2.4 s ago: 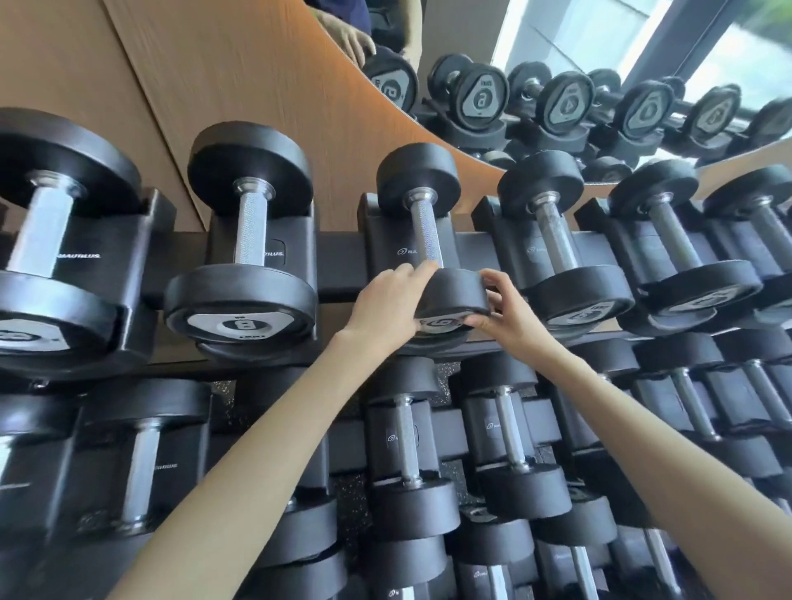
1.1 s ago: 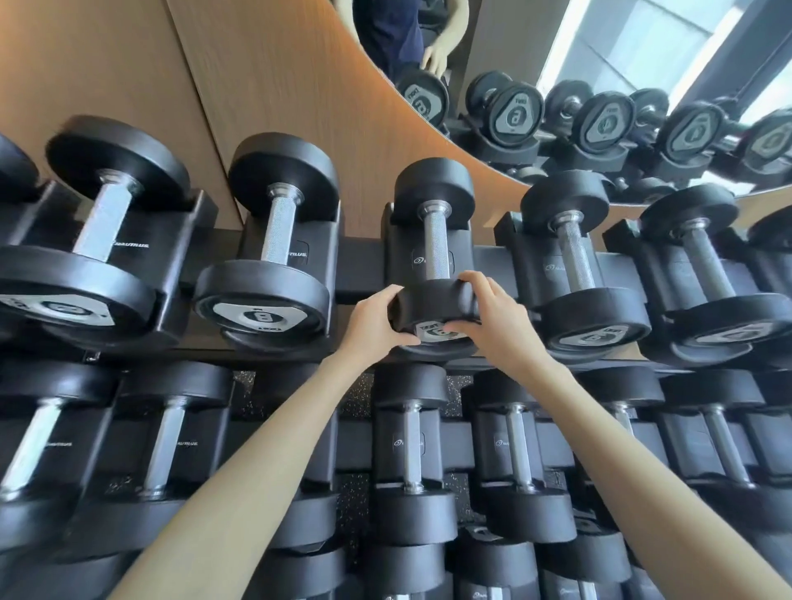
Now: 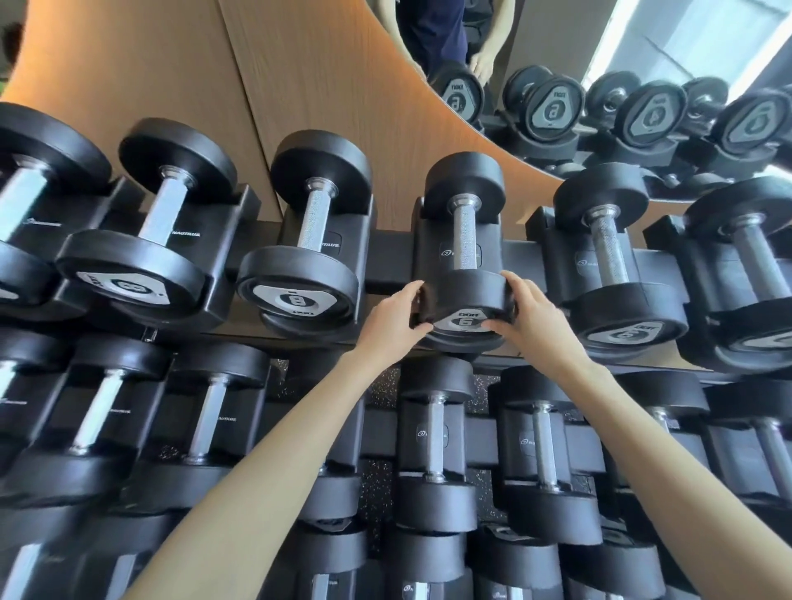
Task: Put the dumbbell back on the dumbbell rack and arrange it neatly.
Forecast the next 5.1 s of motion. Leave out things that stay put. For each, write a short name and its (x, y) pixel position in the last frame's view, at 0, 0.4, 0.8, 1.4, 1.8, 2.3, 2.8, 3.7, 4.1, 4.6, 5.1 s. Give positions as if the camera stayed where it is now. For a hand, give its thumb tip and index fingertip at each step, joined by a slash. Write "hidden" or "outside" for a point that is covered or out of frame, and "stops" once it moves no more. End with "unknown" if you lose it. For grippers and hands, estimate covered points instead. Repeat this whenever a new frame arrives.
black 8 kg dumbbell: (312, 226) (312, 226) (312, 226) (312, 226) (310, 225) (315, 222) (310, 225) (302, 222) (289, 220) (301, 219) (286, 220)
left hand: (432, 326)/(422, 282) (379, 356)/(372, 310) (287, 406)/(285, 354) (235, 328)/(242, 277) (260, 291)/(264, 240) (319, 278)/(313, 247) (264, 265)/(265, 255) (271, 258)/(280, 244) (218, 259)/(251, 253) (297, 269)/(302, 242) (226, 258)/(257, 245)
right hand: (483, 322)/(502, 270) (470, 335)/(489, 276) (411, 386)/(423, 329) (317, 344)/(331, 291) (321, 295)/(335, 242) (336, 313)/(349, 282) (321, 279)/(321, 240) (301, 288)/(336, 271) (240, 276)/(283, 249) (303, 283)/(327, 269) (257, 276)/(301, 261)

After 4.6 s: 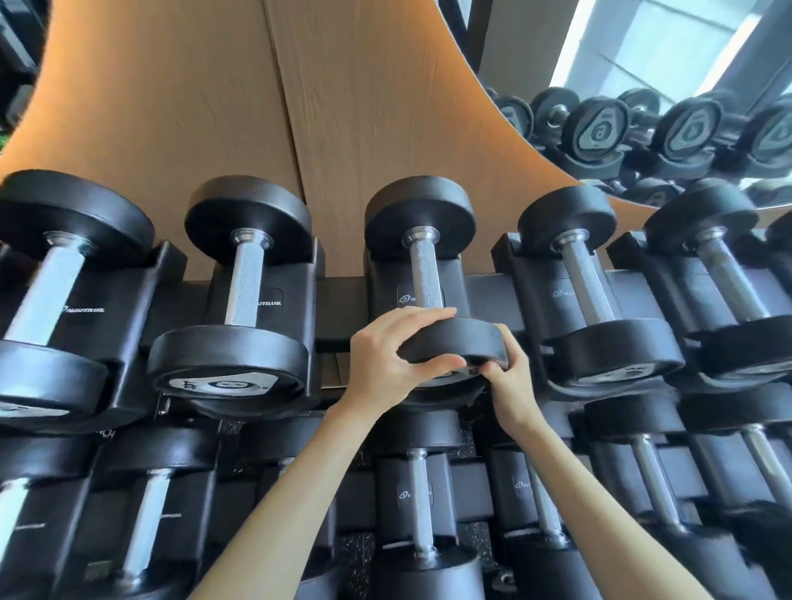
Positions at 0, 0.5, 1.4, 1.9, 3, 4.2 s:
left hand: (467, 347)/(450, 310) (376, 343)/(386, 317) (456, 350)/(441, 317) (447, 347)/(422, 318) (92, 462)/(85, 390) (174, 379)/(199, 304)
right hand: (471, 361)/(464, 334) (413, 360)/(445, 331) (464, 384)/(474, 336) (455, 364)/(454, 322) (235, 484)/(246, 404) (262, 364)/(242, 314)

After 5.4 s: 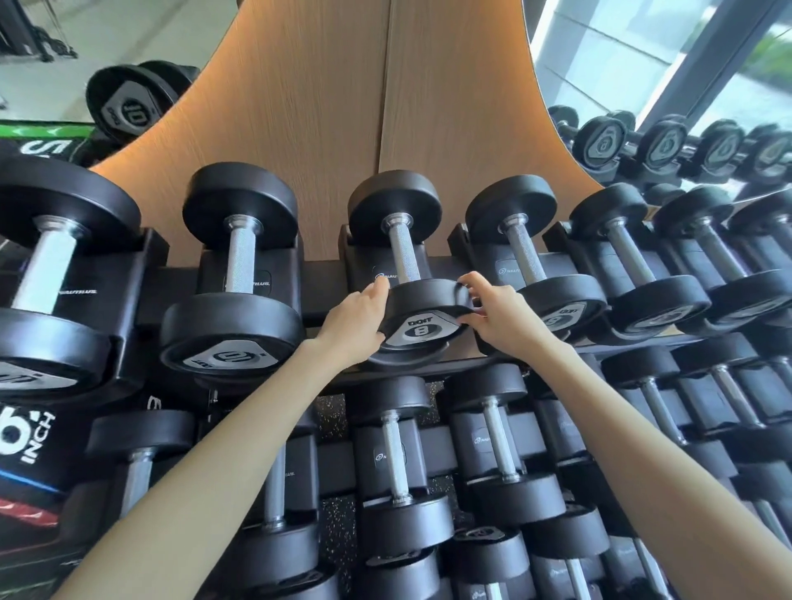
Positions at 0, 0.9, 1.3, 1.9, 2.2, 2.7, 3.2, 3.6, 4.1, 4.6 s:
black 10 kg dumbbell: (239, 268) (239, 268) (239, 268) (239, 268) (239, 268) (239, 268) (237, 267) (239, 266) (246, 265) (223, 264)
left hand: (381, 330)/(381, 288) (361, 319)/(374, 273) (365, 329)/(374, 292) (347, 328)/(329, 271) (274, 364)/(257, 307) (182, 372)/(170, 311) (198, 367)/(180, 285) (202, 367)/(192, 281) (209, 326)/(257, 268) (190, 343)/(186, 287)
right hand: (458, 318)/(459, 285) (451, 323)/(449, 293) (457, 321)/(456, 290) (439, 309)/(444, 256) (387, 330)/(390, 280) (293, 365)/(300, 311) (263, 337)/(260, 284) (269, 334)/(256, 282) (297, 352)/(293, 305) (184, 341)/(229, 295)

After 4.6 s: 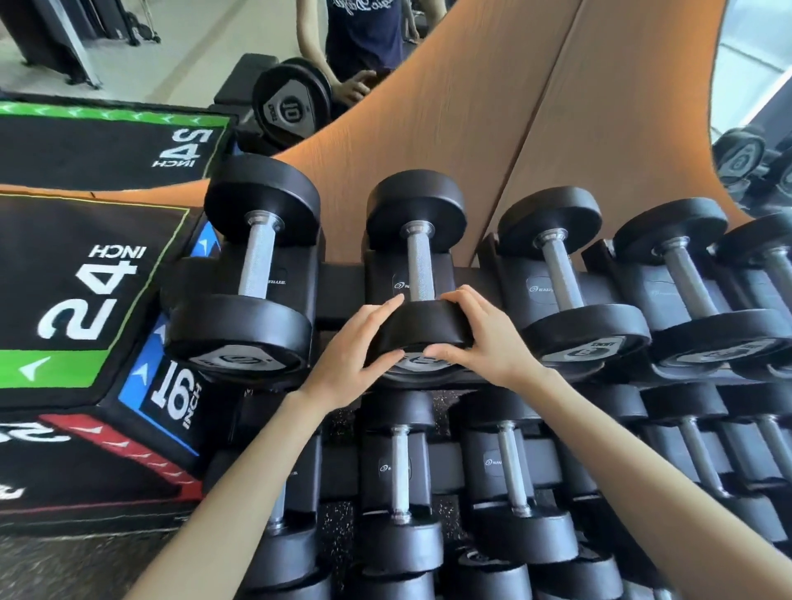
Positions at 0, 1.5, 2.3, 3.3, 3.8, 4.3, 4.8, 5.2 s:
black 10 kg dumbbell: (255, 265) (255, 265) (255, 265) (255, 265) (255, 265) (256, 263) (278, 262) (279, 261)
left hand: (403, 345)/(401, 291) (414, 330)/(404, 301) (436, 328)/(409, 301) (170, 498)/(176, 430) (104, 497)/(125, 421) (171, 408)/(144, 329) (209, 370)/(202, 325) (203, 364)/(189, 320)
right hand: (422, 346)/(436, 302) (434, 331)/(439, 302) (448, 326)/(452, 308) (332, 493)/(349, 413) (243, 504)/(257, 420) (229, 377)/(239, 309) (161, 340)/(211, 299) (184, 334)/(223, 298)

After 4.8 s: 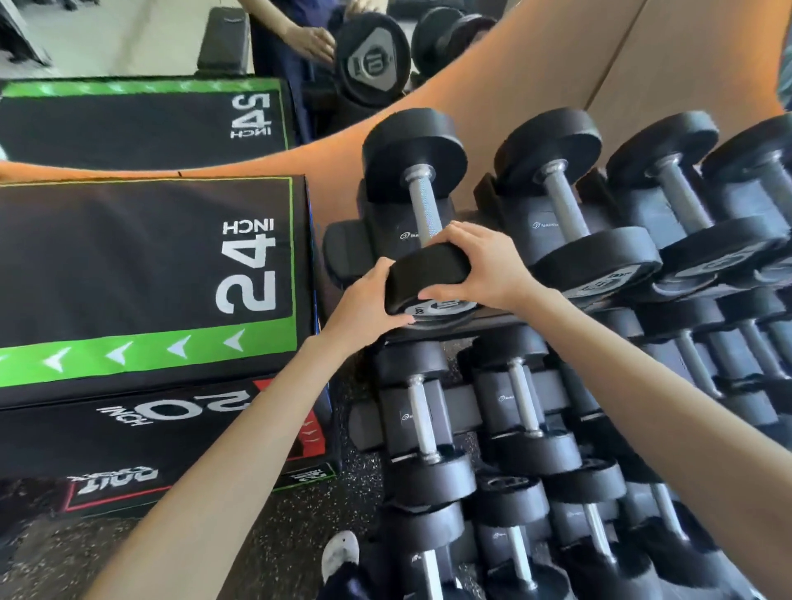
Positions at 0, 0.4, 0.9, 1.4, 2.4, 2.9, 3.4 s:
left hand: (413, 318)/(396, 279) (409, 313)/(400, 273) (418, 298)/(401, 256) (421, 274)/(408, 245) (420, 286)/(407, 249) (472, 274)/(443, 235) (446, 270)/(418, 243)
right hand: (418, 288)/(430, 250) (432, 281)/(444, 247) (441, 277)/(451, 248) (445, 275)/(456, 245) (438, 280)/(442, 241) (490, 269)/(480, 252) (460, 266)/(470, 248)

